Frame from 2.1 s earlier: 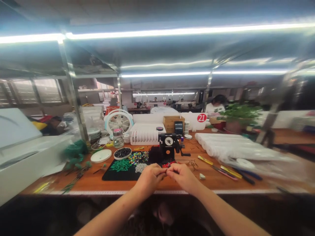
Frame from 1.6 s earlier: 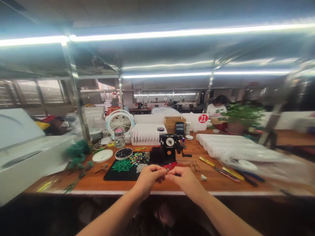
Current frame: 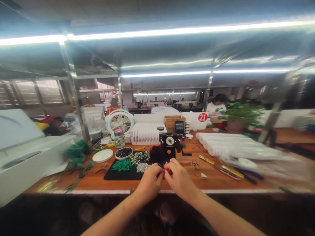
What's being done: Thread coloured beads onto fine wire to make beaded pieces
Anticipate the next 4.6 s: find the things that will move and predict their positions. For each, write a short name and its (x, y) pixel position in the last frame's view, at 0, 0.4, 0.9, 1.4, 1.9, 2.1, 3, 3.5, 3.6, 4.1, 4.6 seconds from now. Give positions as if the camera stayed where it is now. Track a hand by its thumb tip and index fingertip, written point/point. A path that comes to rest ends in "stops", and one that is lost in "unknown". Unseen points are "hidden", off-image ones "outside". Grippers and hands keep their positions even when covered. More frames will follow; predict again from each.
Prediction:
thin dark beading wire piece: (163, 169) (164, 169) (166, 173) (169, 171) (170, 166) (173, 171) (166, 183) (161, 192) (161, 193) (160, 194) (165, 206)
left hand: (163, 172)/(165, 179) (161, 175)/(166, 176) (166, 174)/(165, 177) (170, 171)/(167, 173) (168, 165)/(168, 172) (176, 173)/(171, 177) (168, 212)/(168, 220) (162, 190)/(161, 190) (161, 188)/(159, 191) (158, 186)/(155, 190) (165, 200)/(165, 206)
right hand: (168, 170)/(166, 173) (166, 167)/(166, 169) (167, 169)/(169, 174) (177, 161)/(176, 168) (177, 159)/(178, 165) (175, 163)/(175, 168) (161, 194)/(164, 202) (161, 197)/(162, 206) (160, 200)/(164, 210) (160, 206)/(165, 214) (168, 206)/(171, 212)

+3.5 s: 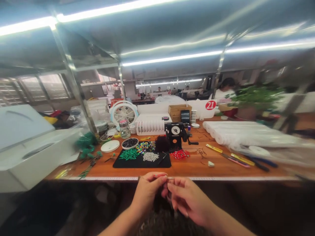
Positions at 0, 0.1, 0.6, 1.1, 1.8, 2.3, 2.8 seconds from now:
thin dark beading wire piece: (167, 179) (167, 180) (166, 180) (171, 191) hidden hidden (168, 173)
blue-handled pliers: (257, 161) (257, 161) (257, 161) (257, 161) (257, 161) (255, 151) (264, 149)
left hand: (168, 177)/(166, 177) (167, 175)/(165, 178) (164, 173)/(161, 177) (171, 186)/(171, 191) (180, 189)/(171, 193) unknown
right hand: (167, 184)/(168, 192) (166, 187)/(170, 195) (166, 192)/(171, 198) (174, 191)/(177, 197) (175, 181)/(181, 189) (254, 155)/(259, 156) (266, 155)/(269, 156)

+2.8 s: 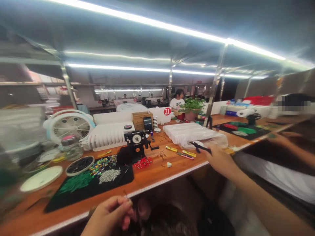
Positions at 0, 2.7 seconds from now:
thin dark beading wire piece: (128, 198) outside
blue-handled pliers: (201, 147) (144, 232)
left hand: (136, 201)/(132, 214) outside
right hand: (203, 151)/(205, 152) outside

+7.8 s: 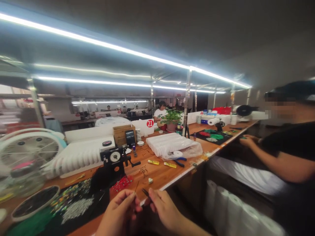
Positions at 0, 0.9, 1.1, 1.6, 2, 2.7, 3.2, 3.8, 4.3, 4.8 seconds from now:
thin dark beading wire piece: (136, 189) (145, 179) (149, 178) (152, 170) (152, 173) (151, 173) (154, 172) (153, 176) (160, 189) hidden
pink and dark thread snips: (146, 193) (155, 183) (159, 179) (161, 170) (160, 176) (155, 177) (156, 175) (163, 167) (165, 171) (165, 171)
yellow lighter: (170, 165) (170, 165) (170, 165) (170, 165) (170, 165) (170, 165) (170, 165) (170, 164) (170, 163) (181, 183)
left hand: (139, 195)/(137, 202) (149, 181)/(146, 187) (152, 179)/(149, 184) (154, 174)/(152, 178) (153, 175)/(152, 180) (152, 175)/(151, 180) (154, 175)/(154, 178) (153, 176)/(153, 178) (161, 190)/(156, 196) outside
right hand: (151, 189)/(149, 209) (159, 181)/(162, 198) (163, 177)/(163, 193) (162, 169)/(159, 181) (162, 174)/(161, 185) (159, 176)/(161, 185) (159, 174)/(160, 183) (163, 168)/(165, 168) (169, 164)/(171, 164) (181, 188)/(178, 186)

